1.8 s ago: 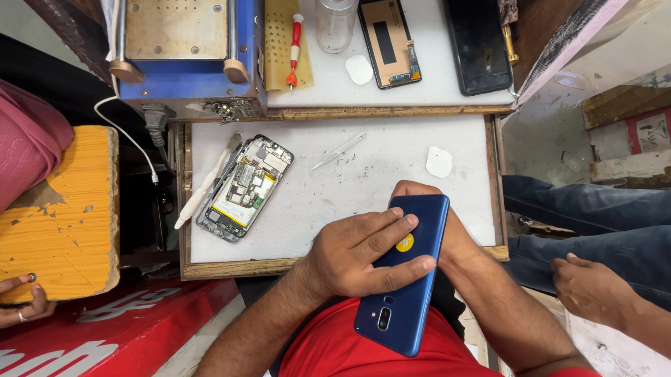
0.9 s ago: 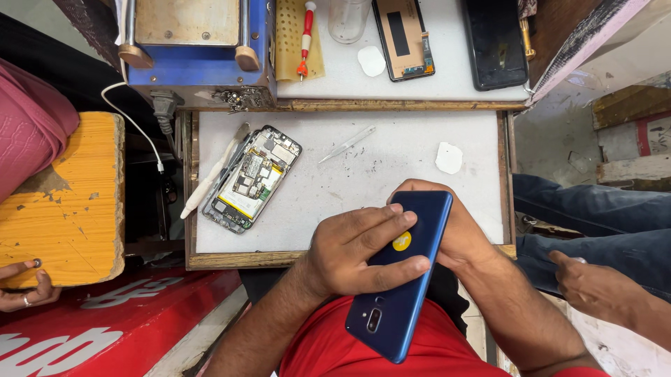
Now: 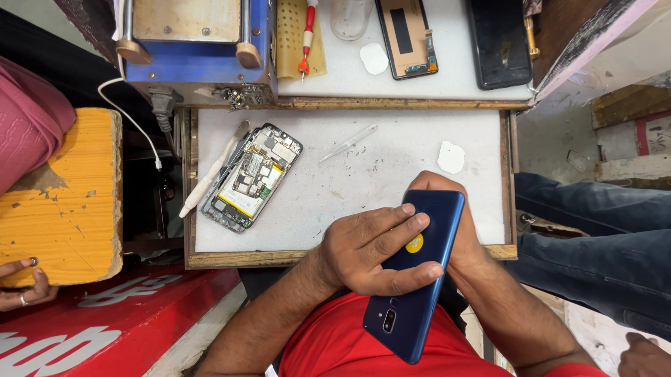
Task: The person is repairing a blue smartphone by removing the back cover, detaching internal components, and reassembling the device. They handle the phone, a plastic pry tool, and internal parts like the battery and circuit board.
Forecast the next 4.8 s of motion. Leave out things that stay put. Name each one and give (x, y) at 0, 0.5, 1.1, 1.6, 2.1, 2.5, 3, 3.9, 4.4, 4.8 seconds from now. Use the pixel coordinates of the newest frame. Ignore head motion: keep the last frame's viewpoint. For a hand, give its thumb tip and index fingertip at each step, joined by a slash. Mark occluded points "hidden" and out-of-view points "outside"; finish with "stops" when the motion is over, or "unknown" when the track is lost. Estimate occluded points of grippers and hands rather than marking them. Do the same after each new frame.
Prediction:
blue smartphone: (415, 275) (314, 195) (362, 249) (410, 280) (335, 200) (387, 206) (375, 235) (383, 225) (401, 210) (401, 203)
left hand: (430, 262)/(445, 266) (345, 192)/(321, 160) (385, 240)/(389, 236) (428, 270)/(442, 273) (361, 202)/(342, 168) (302, 248)/(380, 196) (373, 229)/(393, 208) (384, 226)/(388, 209) (382, 243)/(391, 193) (379, 227)/(392, 183)
right hand: (414, 194)/(414, 210) (416, 238)/(416, 250) (406, 208)/(390, 211) (402, 207)/(405, 214) (407, 196)/(398, 205) (442, 167)/(426, 169) (411, 218)/(393, 173) (419, 191)/(397, 177) (414, 183)/(399, 172) (412, 167)/(413, 174)

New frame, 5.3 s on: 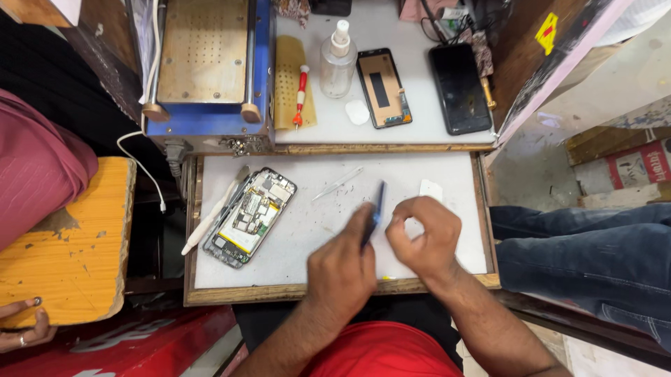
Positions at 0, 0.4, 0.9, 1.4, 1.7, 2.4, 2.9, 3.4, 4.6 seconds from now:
blue smartphone: (373, 215) (363, 233) (380, 230) (380, 235) (378, 234) (378, 235) (378, 244) (380, 240) (386, 235)
left hand: (364, 241)/(362, 202) (361, 239)/(362, 221) (377, 245)/(373, 214) (379, 248)/(375, 218) (377, 246)/(372, 218) (375, 245)/(372, 221) (376, 252)/(373, 240) (376, 251)/(373, 230) (382, 253)/(378, 228)
right hand: (398, 215)/(397, 214) (404, 202)/(392, 210) (406, 202)/(390, 191) (408, 198)/(393, 194) (403, 213)/(392, 191) (402, 199)/(389, 196) (405, 206)/(391, 198) (403, 221)/(392, 203) (414, 208)/(397, 210)

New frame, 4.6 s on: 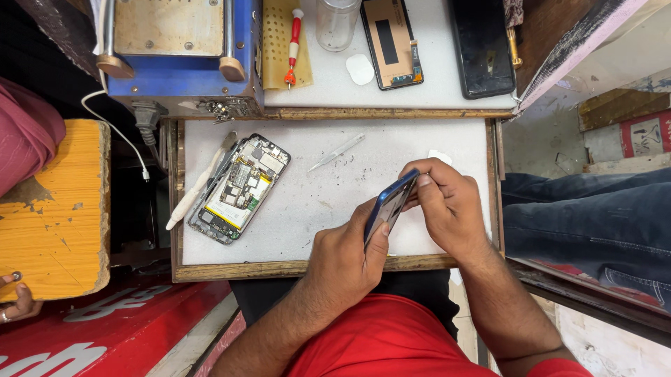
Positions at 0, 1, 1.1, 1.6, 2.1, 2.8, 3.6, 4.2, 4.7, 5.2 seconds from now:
blue smartphone: (389, 207) (389, 205) (388, 205) (388, 202) (398, 190) (365, 175) (372, 224) stops
left hand: (385, 228)/(380, 199) (384, 225)/(379, 197) (384, 223)/(380, 195) (384, 221)/(379, 195) (379, 219)/(379, 185) (367, 203)/(357, 174) (372, 222)/(373, 206) (369, 216)/(369, 202) stops
right hand: (422, 176)/(402, 178) (420, 175)/(403, 173) (419, 178)/(403, 172) (414, 182)/(404, 164) (405, 172)/(403, 165) (401, 206)/(401, 205) (406, 185)/(389, 183) (398, 187)/(385, 189) (404, 200)/(389, 189) (408, 199)/(394, 177)

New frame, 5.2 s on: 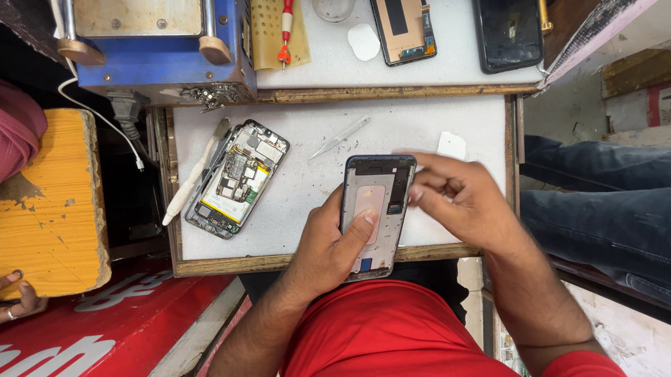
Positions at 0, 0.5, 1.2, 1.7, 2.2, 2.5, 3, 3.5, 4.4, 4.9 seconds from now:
blue smartphone: (375, 217) (379, 236) (380, 220) (384, 210) (387, 213) (395, 283) (406, 308) (421, 291) (416, 196) (389, 218)
left hand: (372, 214)/(376, 194) (377, 231)/(383, 210) (362, 202)/(368, 187) (361, 193)/(366, 182) (357, 191)/(370, 195) (384, 255)/(378, 264) (395, 294)/(381, 305) (413, 318)/(404, 293) (412, 205)/(411, 192) (352, 201)/(359, 190)
right hand: (416, 192)/(400, 167) (425, 179)/(419, 176) (436, 176)/(404, 177) (425, 189)/(403, 183) (434, 182)/(405, 188) (426, 238)/(399, 260) (423, 265)/(425, 293) (441, 251)/(432, 280) (426, 181)/(423, 191) (431, 199)/(411, 184)

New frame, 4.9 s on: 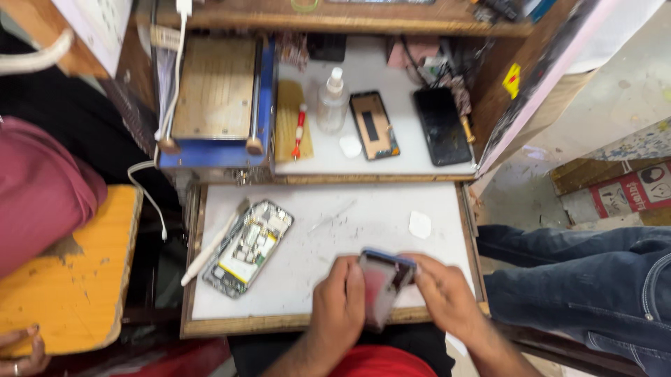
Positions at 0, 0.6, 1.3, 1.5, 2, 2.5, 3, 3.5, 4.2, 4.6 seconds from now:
blue smartphone: (384, 287) (387, 321) (382, 320) (386, 321) (380, 326) (389, 306) (403, 266) (397, 264) (393, 287) (380, 287)
left hand: (354, 270)/(359, 263) (375, 312)/(362, 313) (389, 302)/(368, 314) (394, 309)/(372, 318) (392, 316)/(377, 326) (346, 275)/(353, 276) (391, 256)/(379, 259) (365, 254)/(366, 265) (372, 276)/(378, 272) (373, 262)/(388, 265)
right hand: (416, 272)/(400, 261) (407, 303)/(386, 310) (403, 310)/(389, 297) (406, 316)/(393, 301) (402, 326)/(388, 319) (416, 284)/(408, 289) (451, 245)/(432, 256) (458, 243)/(426, 242) (436, 261)/(412, 253) (420, 263)/(404, 237)

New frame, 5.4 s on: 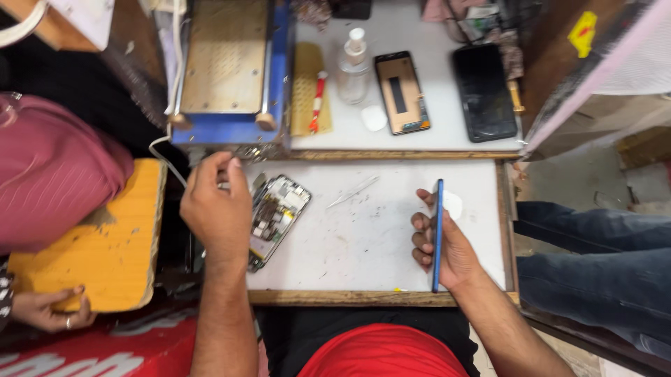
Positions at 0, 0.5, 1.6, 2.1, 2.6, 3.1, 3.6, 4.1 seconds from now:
left hand: (234, 161)/(226, 156) (256, 170)/(246, 168) (255, 171)/(242, 165) (302, 205)/(302, 198) (408, 258)/(411, 247) (407, 262)/(408, 251) (407, 263)/(407, 249) (409, 263)/(413, 257)
right hand: (447, 212)/(421, 195) (455, 216)/(422, 195) (440, 227)/(414, 203) (435, 235)/(431, 201) (432, 237)/(440, 203) (428, 239)/(440, 206) (425, 238)/(448, 209) (425, 238)/(435, 209)

